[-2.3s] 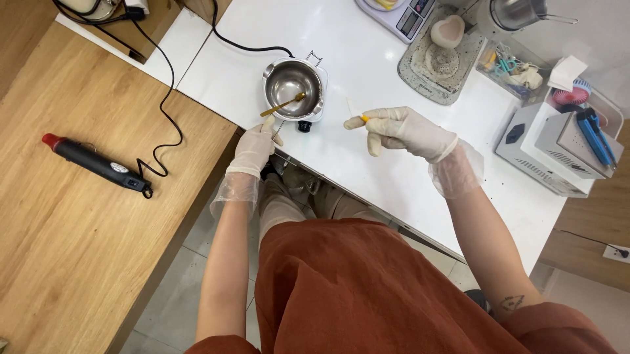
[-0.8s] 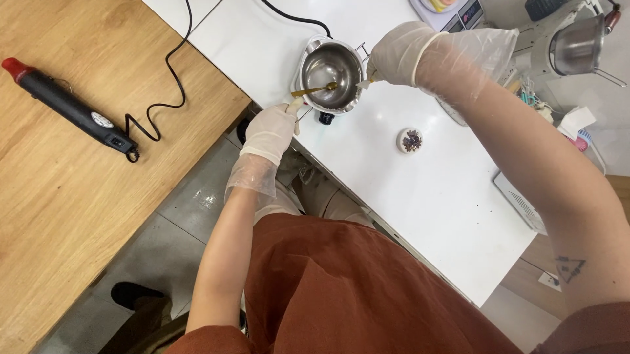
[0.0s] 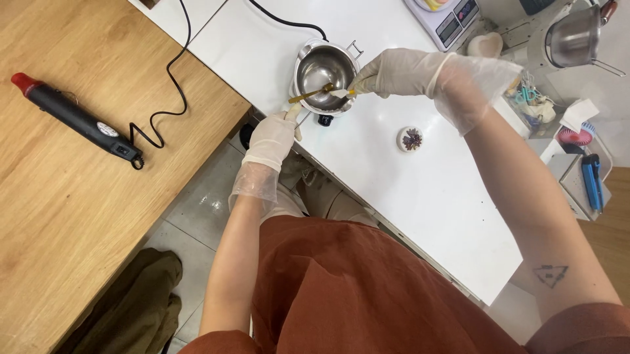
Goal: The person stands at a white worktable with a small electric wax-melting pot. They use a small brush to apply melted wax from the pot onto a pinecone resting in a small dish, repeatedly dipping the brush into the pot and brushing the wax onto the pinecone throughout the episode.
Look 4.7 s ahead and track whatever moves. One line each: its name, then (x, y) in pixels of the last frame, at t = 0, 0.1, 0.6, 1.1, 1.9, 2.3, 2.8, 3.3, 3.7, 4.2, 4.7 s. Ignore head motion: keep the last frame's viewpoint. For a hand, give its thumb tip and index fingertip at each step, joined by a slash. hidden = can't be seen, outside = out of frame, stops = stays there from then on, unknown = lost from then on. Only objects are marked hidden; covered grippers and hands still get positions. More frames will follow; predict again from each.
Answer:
small yellow-handled brush tool: (351, 92) (356, 95) (358, 100) (344, 101) (332, 101) (341, 97) (353, 93) (348, 95) (349, 101) (351, 106) (354, 108)
left hand: (298, 106)/(296, 140) (300, 109)/(300, 141) (309, 112)/(317, 139) stops
right hand: (384, 91)/(356, 85) (386, 92)/(359, 87) (367, 97)/(361, 97) (355, 95)/(360, 101) (346, 100)/(354, 102) (341, 101)/(343, 99) (356, 98)/(354, 89) (363, 118)/(355, 90) (370, 118)/(360, 91) (376, 128)/(362, 99) (378, 126)/(368, 101)

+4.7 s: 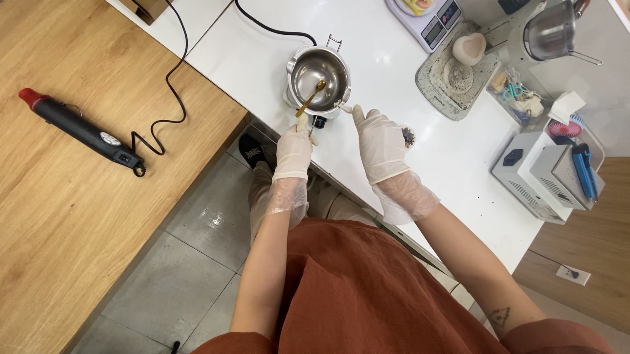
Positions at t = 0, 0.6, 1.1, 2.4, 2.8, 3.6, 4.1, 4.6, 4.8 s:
small yellow-handled brush tool: (349, 110) (372, 134) (416, 144) (428, 177) (423, 166) (411, 165) (415, 168) (419, 158) (420, 158)
steel melting pot with wire handle: (319, 80) (319, 76) (337, 75) (465, 80) stops
left hand: (303, 115)/(314, 144) (303, 110)/(313, 141) (309, 113)/(308, 131) (335, 132)/(329, 124) (363, 150)/(363, 140) (363, 150)/(363, 139) (364, 153)/(362, 142) (357, 159)/(354, 150) (349, 160)/(347, 152)
right hand: (374, 126)/(362, 103) (381, 140)/(368, 136) (423, 152)/(409, 145) (428, 184)/(426, 177) (422, 173)/(423, 166) (410, 170)/(412, 168) (413, 171)/(414, 167) (417, 162)/(418, 158) (417, 162)/(417, 157)

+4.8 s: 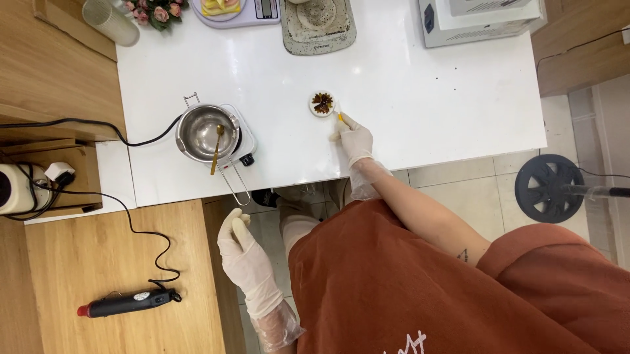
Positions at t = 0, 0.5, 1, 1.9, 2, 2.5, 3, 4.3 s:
small yellow-handled brush tool: (341, 117) (335, 121) (334, 119) (330, 119) (330, 119) (329, 118) (326, 118) (218, 166)
left hand: (239, 222)/(238, 213) (243, 227)/(242, 218) (244, 226)/(245, 217) (246, 224)/(246, 215) (246, 223)/(246, 214) (247, 221)/(247, 212) (247, 221)/(248, 213) (209, 200)/(223, 192)
right hand: (339, 125)/(340, 116) (335, 128)/(337, 118) (332, 126)/(335, 118) (330, 127)/(331, 118) (329, 126)/(330, 118) (330, 126)/(329, 117) (327, 125)/(327, 117) (223, 166)/(219, 165)

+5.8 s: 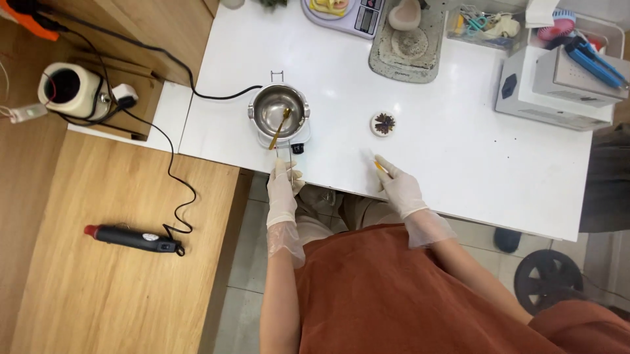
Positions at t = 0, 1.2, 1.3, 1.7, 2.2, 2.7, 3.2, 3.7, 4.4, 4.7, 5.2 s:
small yellow-handled brush tool: (379, 165) (407, 141) (407, 142) (405, 141) (404, 143) (404, 142) (402, 141) (393, 122) (312, 132) (291, 132) (294, 136)
left hand: (278, 159)/(293, 164) (294, 184)/(298, 187) (294, 185)/(299, 188) (294, 188)/(300, 191) (294, 188)/(300, 192) (296, 189)/(302, 193) (298, 190)/(305, 194) (294, 189)/(301, 191) (278, 163)/(294, 163) (281, 159)/(298, 158) (279, 158)/(294, 158)
right hand: (377, 170)/(377, 157) (406, 147)/(409, 139) (406, 147)/(409, 138) (405, 149)/(409, 139) (403, 147)/(406, 139) (403, 147)/(405, 139) (401, 146)/(404, 137) (395, 129)/(390, 121) (320, 135)/(312, 128) (314, 145)/(291, 126) (324, 153)/(295, 132)

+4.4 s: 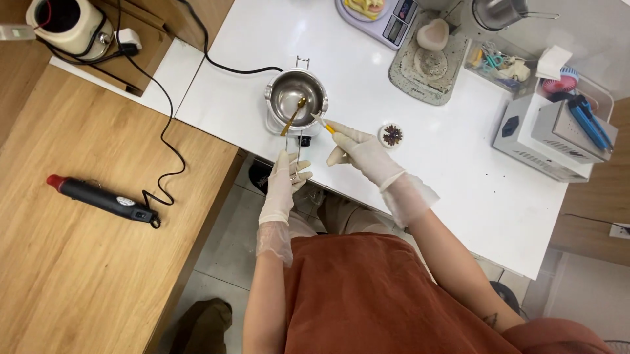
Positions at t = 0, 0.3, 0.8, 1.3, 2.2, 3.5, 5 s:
small yellow-handled brush tool: (329, 128) (304, 123) (305, 127) (324, 164) (385, 167) (336, 139) (314, 126)
left hand: (281, 152)/(296, 155) (285, 148)/(301, 151) (283, 147)/(299, 150) (282, 145)/(298, 150) (257, 183)/(274, 188) (255, 185)/(270, 188) (283, 153)/(304, 159)
right hand: (338, 133)/(328, 124) (325, 141)/(306, 117) (332, 151)/(307, 124) (340, 179)/(327, 158) (394, 168)/(369, 171) (338, 146)/(334, 139) (341, 151)/(320, 121)

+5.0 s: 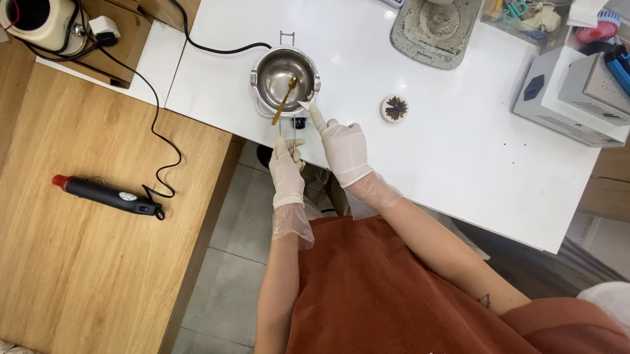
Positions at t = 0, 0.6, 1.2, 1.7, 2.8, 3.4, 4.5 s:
small yellow-handled brush tool: (309, 107) (325, 127) (421, 140) (420, 142) (425, 128) (431, 130) (420, 135)
left hand: (279, 137)/(301, 143) (277, 137)/(299, 143) (278, 139)/(292, 142) (267, 176)/(282, 178) (268, 186)/(282, 190) stops
right hand: (339, 133)/(315, 101) (350, 147)/(331, 124) (419, 149)/(419, 138) (420, 150)/(420, 140) (432, 139)/(427, 128) (438, 139)/(433, 129) (423, 141)/(422, 133)

